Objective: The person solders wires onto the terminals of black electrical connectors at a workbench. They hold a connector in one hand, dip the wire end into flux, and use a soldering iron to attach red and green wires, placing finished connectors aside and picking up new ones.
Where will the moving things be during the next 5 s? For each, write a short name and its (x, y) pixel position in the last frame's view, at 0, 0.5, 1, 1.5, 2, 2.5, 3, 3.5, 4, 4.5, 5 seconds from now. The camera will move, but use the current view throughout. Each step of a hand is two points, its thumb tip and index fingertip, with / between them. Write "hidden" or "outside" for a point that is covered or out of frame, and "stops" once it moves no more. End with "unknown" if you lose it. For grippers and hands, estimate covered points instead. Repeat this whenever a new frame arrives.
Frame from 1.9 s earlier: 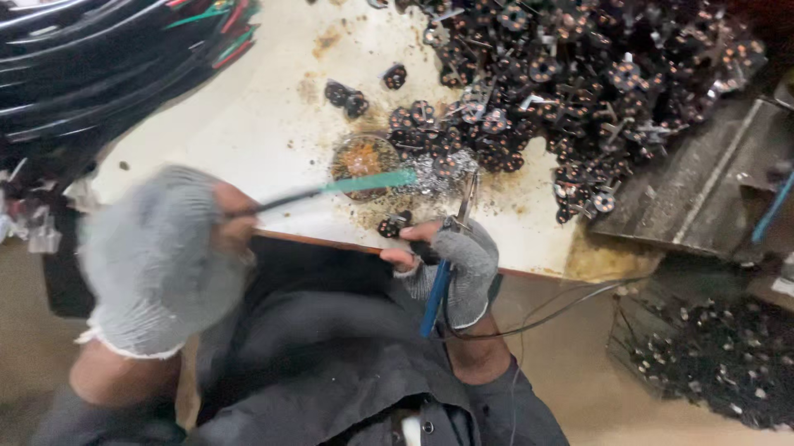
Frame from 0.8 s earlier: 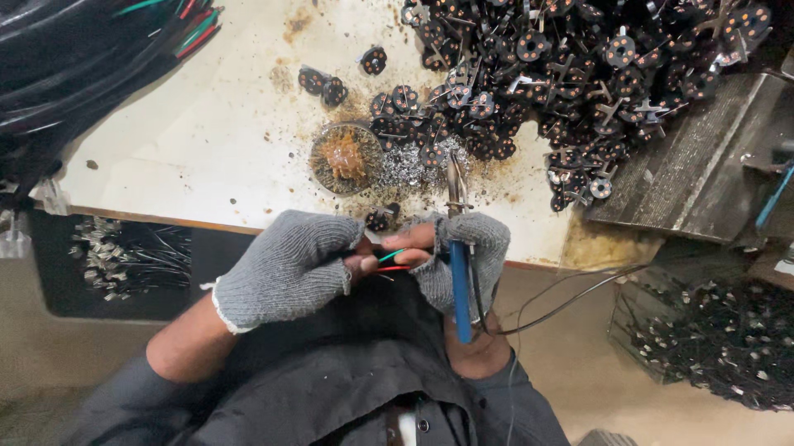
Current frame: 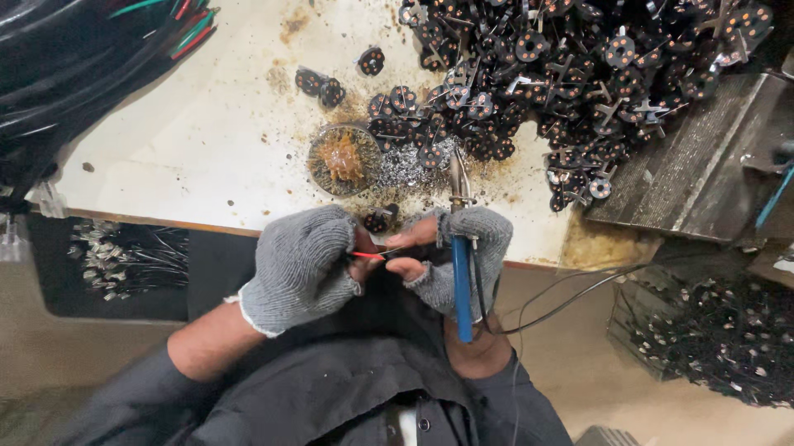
blue-handled soldering iron: (460, 248) (457, 278) (455, 320) (444, 339) (385, 389) (412, 282) (434, 326) (419, 357) (415, 360) (423, 352) (460, 346)
black cable with red and green wires: (357, 253) (351, 281) (355, 322) (186, 309) (91, 253) (242, 190) (330, 285) (328, 281) (337, 282) (349, 276) (376, 265)
round black connector: (380, 219) (380, 219) (380, 219) (380, 219) (380, 219) (371, 240) (383, 239) stops
left hand: (371, 265)/(361, 252) (363, 299)/(354, 281) (358, 329)/(342, 312) (240, 289)/(214, 299) (150, 275)/(94, 274) (269, 200)/(246, 200) (325, 304)/(306, 281) (323, 301)/(308, 276) (334, 295)/(321, 274) (346, 290)/(331, 269) (377, 283)/(358, 262)
right hand: (392, 260)/(454, 224) (389, 287)/(432, 262) (386, 320)/(421, 290) (360, 319)/(421, 306) (301, 346)/(337, 359) (354, 268)/(376, 258) (396, 380)/(397, 294) (385, 342)/(390, 306) (383, 345)/(385, 325) (390, 336)/(392, 321) (434, 327)/(431, 313)

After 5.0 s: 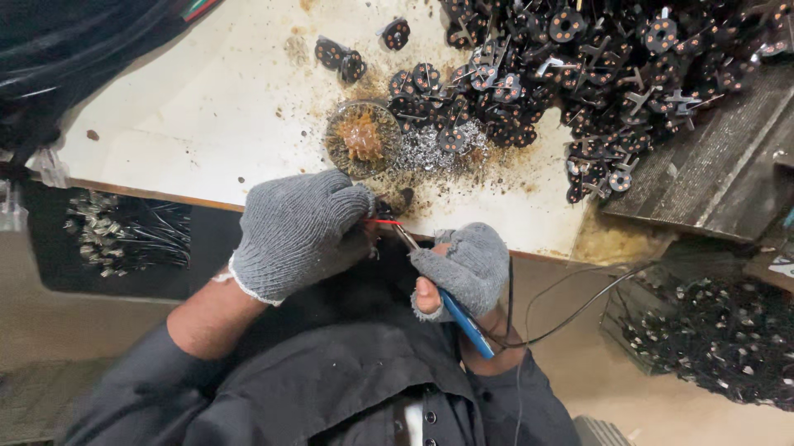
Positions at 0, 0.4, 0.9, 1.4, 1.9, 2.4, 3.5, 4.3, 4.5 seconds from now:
blue-handled soldering iron: (437, 285) (448, 284) (406, 290) (408, 285) (408, 289) (409, 290) (417, 235) (437, 234) (440, 238)
black cable with red and green wires: (371, 221) (392, 216) (354, 223) (351, 224) (351, 222) (351, 224) (351, 224) (348, 225) (346, 232)
left hand: (371, 235)/(356, 217) (384, 231)/(366, 213) (350, 235)/(335, 216) (353, 237)/(337, 218) (351, 239)/(333, 218) (351, 240)/(333, 221) (347, 238)/(331, 223) (346, 240)/(332, 224) (344, 253)/(329, 223)
right hand: (417, 271)/(415, 259) (410, 275)/(413, 261) (383, 278)/(383, 267) (389, 276)/(390, 256) (388, 279)/(389, 263) (387, 279)/(390, 261) (379, 227)/(394, 210) (374, 234)/(432, 211) (379, 235)/(436, 215)

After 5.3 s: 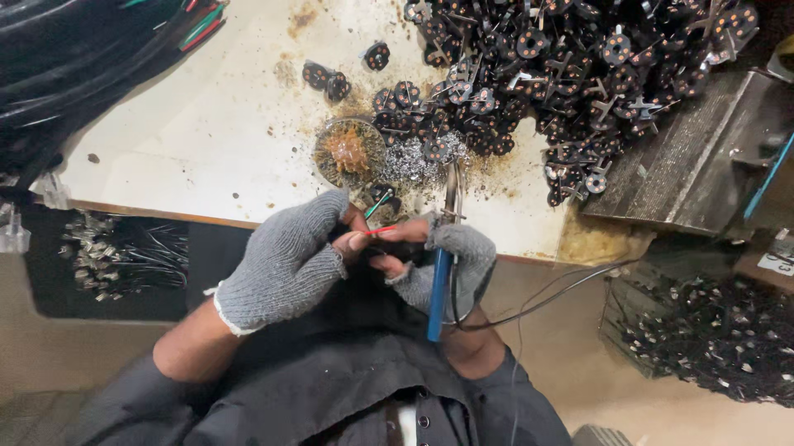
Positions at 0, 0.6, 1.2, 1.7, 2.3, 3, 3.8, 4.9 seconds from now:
blue-handled soldering iron: (444, 254) (454, 255) (454, 257) (479, 245) (465, 231) (468, 232) (446, 252) (419, 241)
black cable with red and green wires: (365, 227) (365, 239) (361, 242) (281, 196) (274, 137) (279, 138) (303, 254) (346, 223)
round black connector: (383, 201) (385, 205) (384, 203) (294, 128) (292, 69) (292, 69) (357, 219) (366, 217)
left hand: (361, 240)/(355, 236) (355, 264)/(353, 248) (373, 263)/(359, 250) (322, 195)/(298, 204) (322, 155)/(292, 149) (313, 151)/(292, 147) (325, 295)/(308, 280) (344, 246)/(331, 229)
right hand: (380, 256)/(418, 233) (396, 250)/(449, 240) (393, 250)/(428, 232) (414, 233)/(466, 222) (409, 229)/(463, 211) (411, 223)/(467, 211) (380, 246)/(397, 214) (359, 241)/(382, 219)

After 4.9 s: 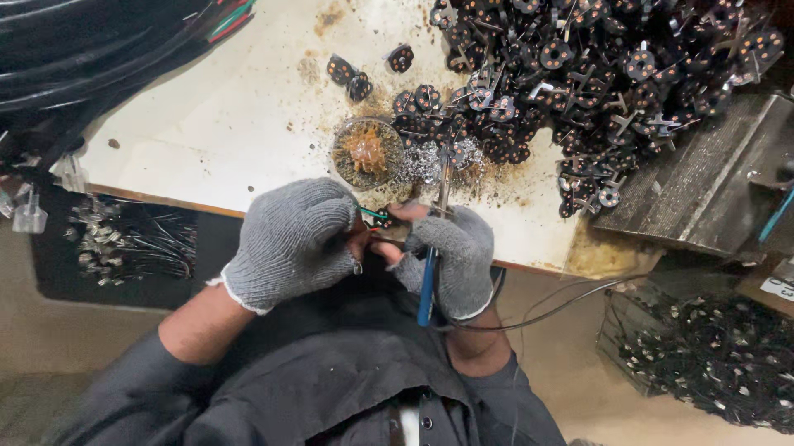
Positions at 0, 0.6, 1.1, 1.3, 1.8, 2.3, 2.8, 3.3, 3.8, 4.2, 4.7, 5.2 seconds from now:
blue-handled soldering iron: (434, 245) (427, 241) (426, 245) (425, 245) (436, 287) (421, 293) (421, 292) (431, 291) stops
left hand: (359, 245)/(348, 228) (365, 246)/(361, 227) (371, 239)/(363, 228) (371, 238)/(362, 227) (372, 233)/(361, 223) (371, 233)/(360, 224) (371, 237)/(360, 224) (374, 231)/(361, 225) stops
right hand: (374, 242)/(399, 221) (380, 240)/(394, 221) (381, 241)/(389, 217) (382, 239)/(388, 216) (408, 281)/(414, 261) (399, 279)/(397, 262) (394, 283)/(397, 265) (405, 285)/(408, 264) (396, 287)/(398, 271) (399, 284)/(402, 266) (413, 284)/(418, 266) (404, 282)/(412, 262)

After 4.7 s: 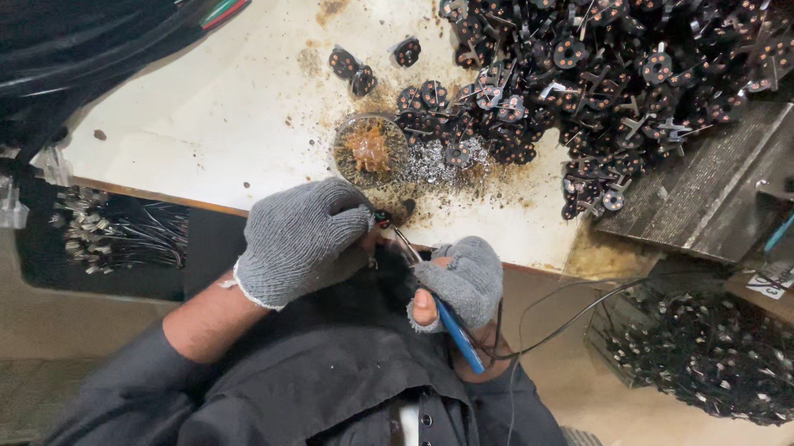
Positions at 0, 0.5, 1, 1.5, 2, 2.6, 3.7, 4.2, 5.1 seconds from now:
blue-handled soldering iron: (435, 297) (429, 296) (464, 271) (441, 271) (444, 265) (439, 257) (442, 254) (481, 250) (513, 259)
black cable with red and green wires: (373, 219) (373, 220) (374, 219) (374, 220) (375, 221) (373, 217) (356, 215) outside (423, 9)
round black connector: (382, 218) (381, 217) (382, 218) (382, 219) (383, 219) (382, 222) (377, 224) (411, 164) (497, 14)
left hand: (370, 239)/(362, 226) (373, 234)/(362, 227) (369, 242)/(361, 226) (367, 241)/(359, 229) (366, 242)/(357, 228) (367, 246)/(359, 229) (355, 240)/(352, 226) (429, 74)/(389, 65) (418, 433)/(424, 395)
right hand: (412, 289)/(418, 270) (404, 286)/(411, 266) (433, 280)/(436, 250) (397, 264)/(401, 255) (400, 249)/(413, 233) (395, 235)/(412, 226) (397, 237)/(411, 230) (416, 245)/(459, 229) (446, 239)/(499, 223)

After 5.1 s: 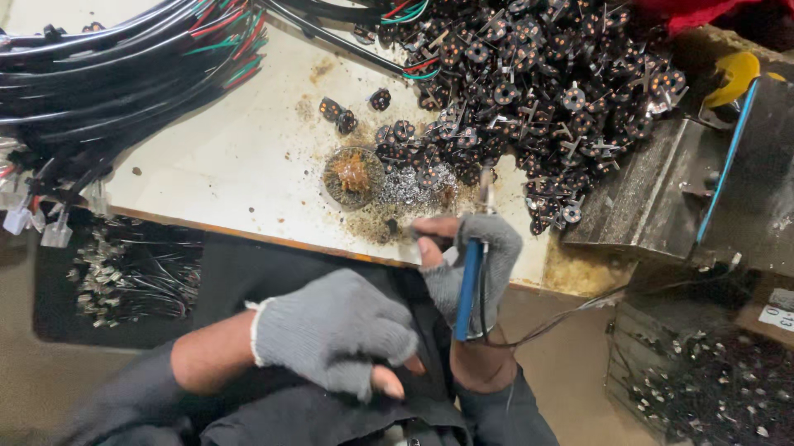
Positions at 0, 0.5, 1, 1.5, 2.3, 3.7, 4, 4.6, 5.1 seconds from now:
blue-handled soldering iron: (474, 251) (462, 220) (444, 254) (448, 254) (452, 258) (449, 258) (450, 265) (447, 266) (443, 275)
round black connector: hidden (423, 175) (379, 249) (381, 260) (387, 260) (384, 253) (381, 246) (381, 261) (380, 260)
left hand: (391, 397)/(398, 369) (367, 278)/(368, 261) (358, 267)/(361, 245) (366, 274)/(360, 254) (360, 279)/(369, 258) (369, 269)/(368, 251) (374, 258)/(366, 244) (366, 268)/(381, 254) (370, 275)/(364, 252)
right hand: (417, 239)/(459, 220) (426, 191)/(434, 183) (391, 250)/(440, 233) (393, 256)/(442, 236) (399, 258)/(443, 233) (394, 255)/(444, 240) (386, 258)/(430, 240) (391, 269)/(430, 249) (391, 272)/(412, 252)

